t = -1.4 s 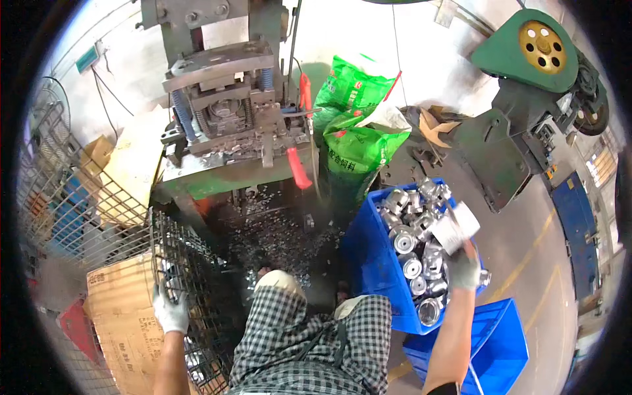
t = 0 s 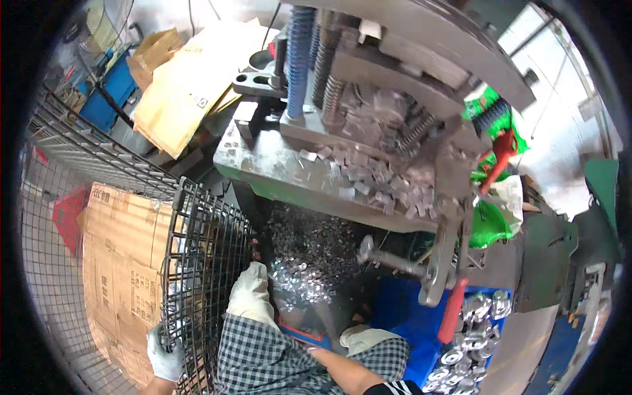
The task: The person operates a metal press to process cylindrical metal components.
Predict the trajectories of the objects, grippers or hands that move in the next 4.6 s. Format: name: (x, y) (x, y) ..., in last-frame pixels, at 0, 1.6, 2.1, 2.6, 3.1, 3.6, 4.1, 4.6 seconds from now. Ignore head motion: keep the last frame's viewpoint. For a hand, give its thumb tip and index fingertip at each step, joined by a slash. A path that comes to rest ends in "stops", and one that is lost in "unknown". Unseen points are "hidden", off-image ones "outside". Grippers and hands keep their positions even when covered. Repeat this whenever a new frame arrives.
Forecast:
red-handled press lever: (452, 311) (452, 311) (459, 293) (459, 308) (456, 294) (448, 289) (450, 280) (436, 274)
dark-handled brush: hidden hidden hidden (265, 78) (247, 76) (209, 87) (260, 135) (366, 105)
left hand: (178, 345)/(161, 324) (181, 310)/(151, 281) (212, 127)/(208, 110) (267, 84)/(274, 72) (243, 73)/(242, 71) (211, 88)/(209, 83) (246, 163)/(247, 130) (351, 126)/(346, 98)
right hand: (302, 350)/(306, 346) (412, 276)/(426, 223) (449, 291)/(465, 275) (447, 303)/(469, 288) (448, 294)/(461, 280) (438, 289)/(455, 270) (441, 281)/(458, 260) (427, 280)/(451, 259)

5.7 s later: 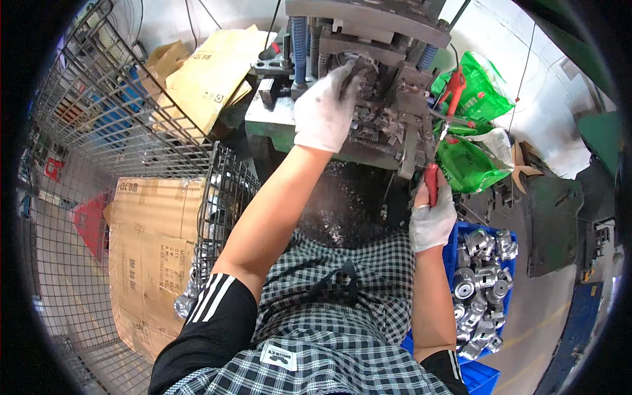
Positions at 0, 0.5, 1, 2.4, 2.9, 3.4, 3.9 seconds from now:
red-handled press lever: (432, 185) (435, 185) (439, 192) (450, 183) (446, 196) (441, 201) (436, 205)
dark-handled brush: (353, 75) (348, 80) (239, 104) hidden hidden hidden hidden
left hand: (355, 81)/(347, 68) (356, 87)/(349, 74) (232, 125)/(224, 114) (192, 196)/(201, 194) outside outside outside
right hand: (424, 186)/(438, 170) (427, 184)/(442, 169) (431, 191)/(444, 176) (440, 187)/(452, 169) (436, 199)/(454, 178) (431, 232)/(445, 216) (435, 204)/(444, 186)

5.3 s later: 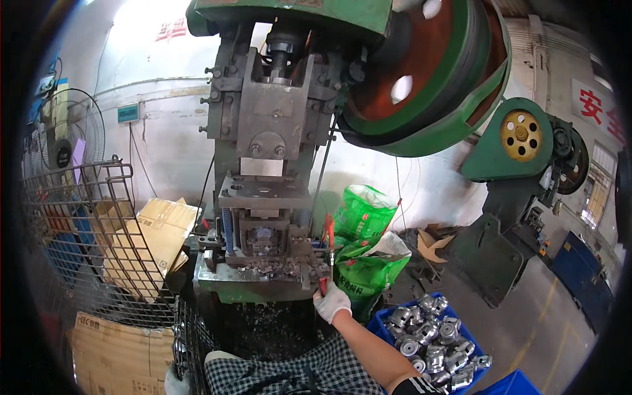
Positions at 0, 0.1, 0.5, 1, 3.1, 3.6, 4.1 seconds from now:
red-handled press lever: (324, 287) (323, 286) (325, 287) (318, 274) (341, 290) (303, 288) (317, 279)
cylindrical metal housing: hidden hidden hidden hidden outside (110, 379) (266, 254)
left hand: (188, 371)/(178, 364) (189, 371)/(179, 364) (187, 375)/(176, 368) (189, 379)/(173, 370) outside (102, 368)/(110, 360) (256, 252)/(266, 255)
right hand: (318, 293)/(326, 282) (318, 292)/(327, 280) (319, 299)/(328, 285) (324, 301)/(333, 281) (356, 274)/(358, 264) (332, 292)/(336, 277) (324, 299)/(332, 281)

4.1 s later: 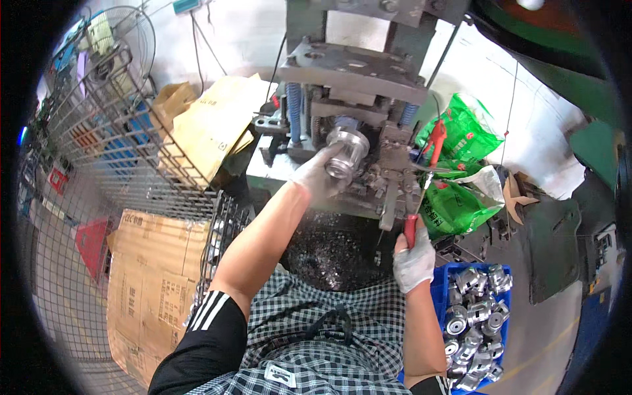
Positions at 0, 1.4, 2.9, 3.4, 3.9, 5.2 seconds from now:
red-handled press lever: (410, 230) (416, 178) (428, 241) (428, 241) (428, 241) (455, 182)
cylindrical metal housing: (346, 152) (334, 136) (341, 132) (510, 294) hidden hidden
cylindrical metal housing: hidden hidden (179, 255) (222, 225) (230, 202) (341, 138)
left hand: (332, 147)/(344, 153) (179, 247)/(197, 244) (160, 251)/(181, 237) (210, 218)/(223, 206) (217, 206)/(233, 198) (161, 232)/(179, 231)
right hand: (402, 236)/(420, 215) (428, 183)/(429, 163) (362, 143)/(349, 137) (502, 302)/(517, 306) (500, 291)/(503, 290) (457, 180)/(458, 163)

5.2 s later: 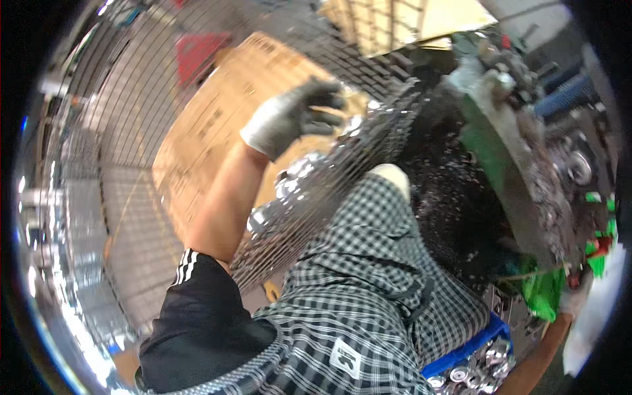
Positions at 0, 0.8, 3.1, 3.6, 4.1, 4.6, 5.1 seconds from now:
red-handled press lever: (574, 280) (562, 284) (572, 282) (578, 275) (562, 280) (539, 315) (539, 315)
cylindrical metal housing: hidden (304, 164) (573, 165) (573, 165) (573, 165) (584, 171) (510, 263)
cylindrical metal housing: hidden hidden hidden hidden (248, 228) (302, 140) (388, 133)
left hand: (321, 82)/(343, 94) (314, 160)/(317, 146) (441, 119)/(448, 132) (265, 194)/(249, 199) (256, 223)/(252, 220) (272, 110)/(309, 109) (363, 124)/(397, 136)
right hand: (575, 279)/(585, 267) (559, 287)/(576, 282) (574, 284)/(584, 276) (581, 274)/(590, 263) (556, 288)/(570, 283) (574, 198)/(556, 159) (495, 260)/(495, 240)

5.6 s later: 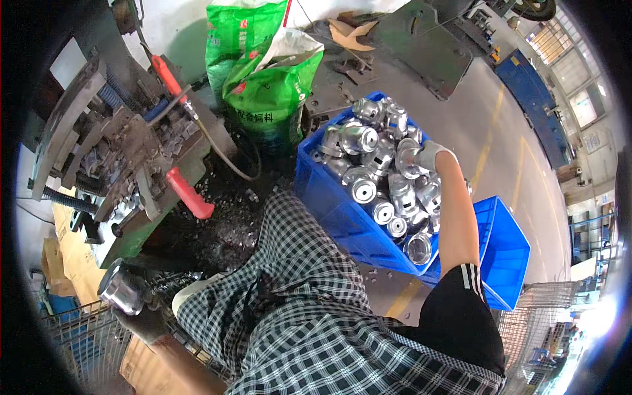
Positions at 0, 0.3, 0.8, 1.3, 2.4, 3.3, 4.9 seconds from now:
red-handled press lever: (189, 195) (189, 195) (189, 195) (196, 179) (246, 42) (182, 192) (182, 192)
cylindrical metal housing: (122, 288) (109, 244) (95, 184) (88, 176) (88, 176) (92, 171) (417, 233)
cylindrical metal housing: hidden hidden hidden hidden (212, 365) outside (118, 296)
left hand: (112, 306)/(120, 282) (111, 271)/(122, 249) (98, 183)/(111, 170) (134, 203)/(128, 182) (202, 367)/(216, 374) outside (111, 311)/(115, 286)
right hand: (407, 163)/(422, 148) (359, 135)/(370, 115) (231, 202)/(215, 169) (207, 178)/(181, 139) (243, 42)/(236, 35) (113, 147)/(96, 173) (410, 250)/(427, 231)

